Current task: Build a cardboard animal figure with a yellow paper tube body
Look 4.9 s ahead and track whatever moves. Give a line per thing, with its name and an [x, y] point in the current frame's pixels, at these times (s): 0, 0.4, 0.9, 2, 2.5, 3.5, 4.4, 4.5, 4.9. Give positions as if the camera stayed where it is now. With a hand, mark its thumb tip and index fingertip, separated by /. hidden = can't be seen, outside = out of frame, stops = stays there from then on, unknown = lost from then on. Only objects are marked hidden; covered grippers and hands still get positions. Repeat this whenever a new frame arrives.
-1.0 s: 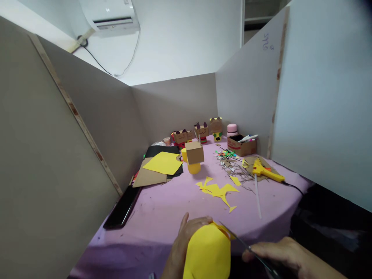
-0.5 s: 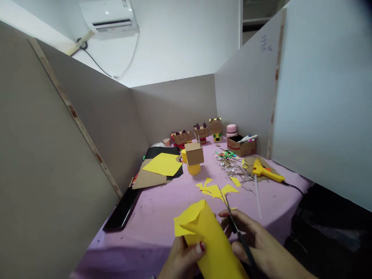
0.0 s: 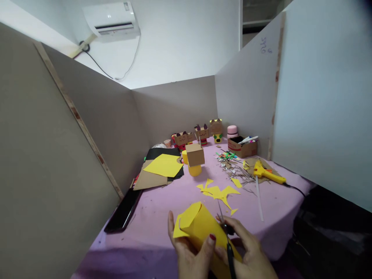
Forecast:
yellow paper tube: [206, 236] [202, 243] [193, 244] [203, 247] [194, 248] [206, 254] [203, 254] stops
black-handled scissors: [227, 236] [237, 228] [235, 228] [233, 200] [244, 248] [238, 235] stops
left hand: [207, 228]/[172, 214] [188, 222]/[180, 206] [183, 218]/[207, 217] [196, 220]/[224, 236] [184, 218]/[215, 231] [195, 222]/[227, 248] [193, 221]/[222, 244] [193, 221]/[222, 244] [190, 218]/[221, 236]
right hand: [214, 249]/[215, 221] [227, 248]/[219, 225] [228, 247]/[222, 222] [223, 213]/[221, 201] [242, 277]/[240, 259] [237, 262]/[230, 243] [238, 261]/[231, 241] [238, 261]/[233, 245] [237, 261]/[234, 250]

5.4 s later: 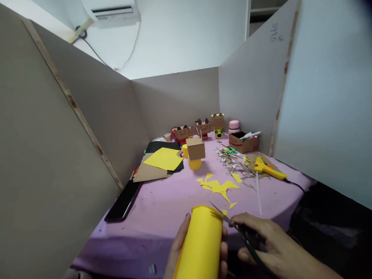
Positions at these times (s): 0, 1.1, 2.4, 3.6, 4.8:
left hand: [192, 214]/[221, 227] [191, 213]/[218, 224] [193, 210]/[218, 226] [190, 206]/[213, 219] [195, 208]/[221, 226]
right hand: [237, 253]/[228, 232] [232, 254]/[231, 249] [237, 247]/[232, 242] [235, 250]/[222, 231] [230, 245]/[222, 230]

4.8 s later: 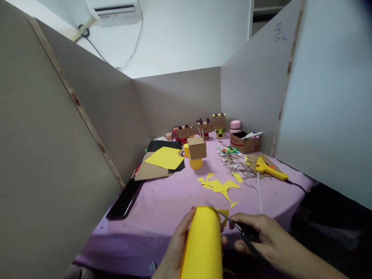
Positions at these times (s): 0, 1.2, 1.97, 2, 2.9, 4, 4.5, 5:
yellow paper tube: [203, 244] [201, 245] [204, 246] [204, 246] [205, 246] [187, 228] [198, 227] [202, 221]
black-handled scissors: [236, 225] [233, 218] [230, 221] [230, 221] [232, 222] [224, 194] stops
left hand: [197, 207]/[222, 225] [197, 206]/[218, 225] [204, 218]/[209, 218] [204, 219]/[209, 218] [209, 220]/[210, 214] [183, 192]/[202, 195] [188, 194]/[201, 194] [191, 195]/[201, 196]
right hand: [231, 244]/[223, 229] [234, 237]/[226, 223] [234, 236]/[223, 222] [234, 236]/[223, 223] [243, 229]/[226, 221] [210, 203]/[206, 190] [217, 268]/[199, 196] [211, 222]/[197, 196]

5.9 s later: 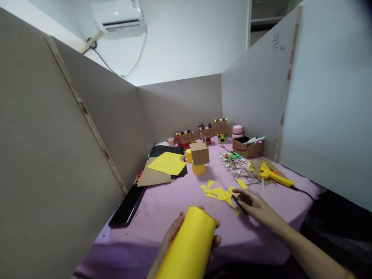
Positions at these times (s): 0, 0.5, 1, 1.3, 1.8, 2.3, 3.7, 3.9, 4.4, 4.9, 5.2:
yellow paper tube: [190, 244] [195, 247] [200, 250] [202, 250] [200, 251] [203, 251] [197, 247] stops
black-handled scissors: [236, 201] [245, 222] [231, 226] [231, 226] [233, 227] [235, 226] [232, 225] [232, 225] [233, 226] [233, 225] [237, 232]
left hand: [186, 211]/[204, 212] [192, 212]/[213, 225] [193, 218]/[214, 232] [196, 217]/[216, 231] [194, 216]/[218, 233] [195, 225]/[212, 232] [191, 215]/[216, 226] [191, 214]/[218, 227] [192, 214]/[219, 228] [192, 217]/[219, 229] [194, 216]/[218, 229]
right hand: [236, 201]/[230, 192] [238, 235]/[229, 211] [241, 247]/[223, 219] [242, 245]/[224, 221] [242, 245]/[226, 224] [243, 244]/[227, 224] [241, 240]/[225, 224] [245, 241]/[224, 224] [248, 239]/[225, 223] [243, 241]/[224, 222] [237, 258]/[221, 233]

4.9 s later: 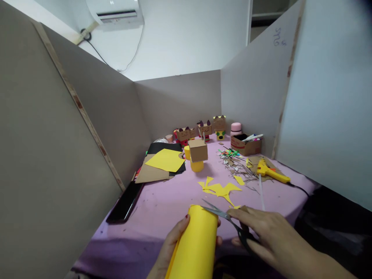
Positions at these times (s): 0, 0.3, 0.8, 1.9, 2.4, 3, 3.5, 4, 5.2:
yellow paper tube: [195, 243] [196, 243] [190, 241] [196, 234] [201, 235] [192, 232] [193, 225] [192, 196] [189, 197]
black-handled scissors: [231, 220] [235, 227] [239, 221] [222, 239] [229, 237] [238, 216] [228, 190] [227, 193] [225, 195]
left hand: [190, 213]/[217, 224] [192, 212]/[216, 224] [185, 209]/[208, 214] [183, 205]/[196, 205] [187, 203]/[201, 207] [187, 210]/[208, 215] [190, 212]/[188, 194] [199, 203]/[176, 177] [193, 202]/[173, 185]
right hand: [241, 236]/[222, 218] [235, 252]/[219, 228] [234, 243]/[220, 224] [218, 269]/[214, 231] [231, 246]/[219, 231] [230, 240]/[226, 217] [235, 196]/[229, 186] [232, 192]/[228, 188] [264, 166]/[265, 163]

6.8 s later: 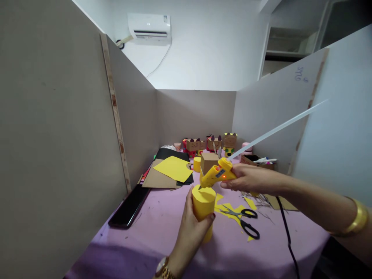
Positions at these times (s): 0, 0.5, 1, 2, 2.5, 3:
yellow hot glue gun: [219, 174] [227, 169] [229, 173] [230, 174] [231, 174] hidden
right hand: [218, 186]/[227, 187] [228, 181]/[240, 183] [228, 188]/[241, 190] unknown

